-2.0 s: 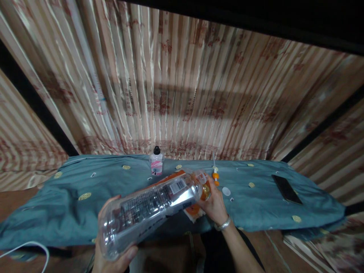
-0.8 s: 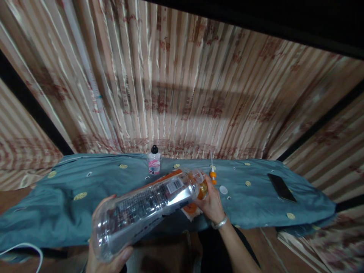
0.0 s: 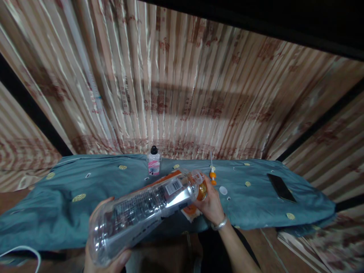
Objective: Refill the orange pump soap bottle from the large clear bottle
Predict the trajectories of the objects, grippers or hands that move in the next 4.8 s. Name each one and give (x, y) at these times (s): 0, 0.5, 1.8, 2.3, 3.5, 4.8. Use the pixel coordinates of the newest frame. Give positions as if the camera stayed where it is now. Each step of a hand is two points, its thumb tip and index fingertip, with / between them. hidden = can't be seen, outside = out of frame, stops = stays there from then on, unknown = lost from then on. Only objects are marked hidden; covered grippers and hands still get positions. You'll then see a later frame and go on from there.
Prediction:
left hand: (126, 238)/(109, 205) (125, 237)/(106, 203) (126, 238)/(109, 200) (123, 239)/(106, 200) (126, 239)/(101, 199) (124, 238)/(97, 199)

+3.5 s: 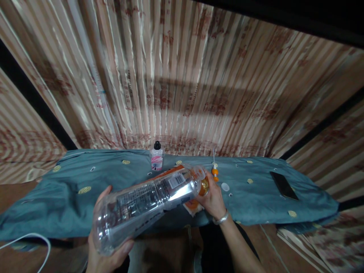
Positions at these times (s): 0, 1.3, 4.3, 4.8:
left hand: (130, 229)/(106, 191) (129, 228)/(103, 190) (128, 232)/(116, 208) (131, 231)/(116, 205)

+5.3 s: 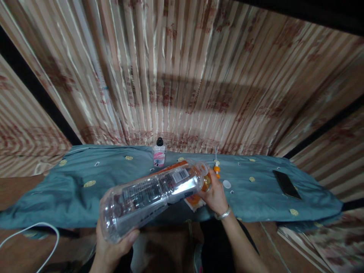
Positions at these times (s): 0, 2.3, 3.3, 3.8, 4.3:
left hand: (132, 221)/(117, 196) (132, 221)/(120, 200) (129, 222)/(120, 203) (130, 222)/(120, 204) (129, 222)/(117, 206)

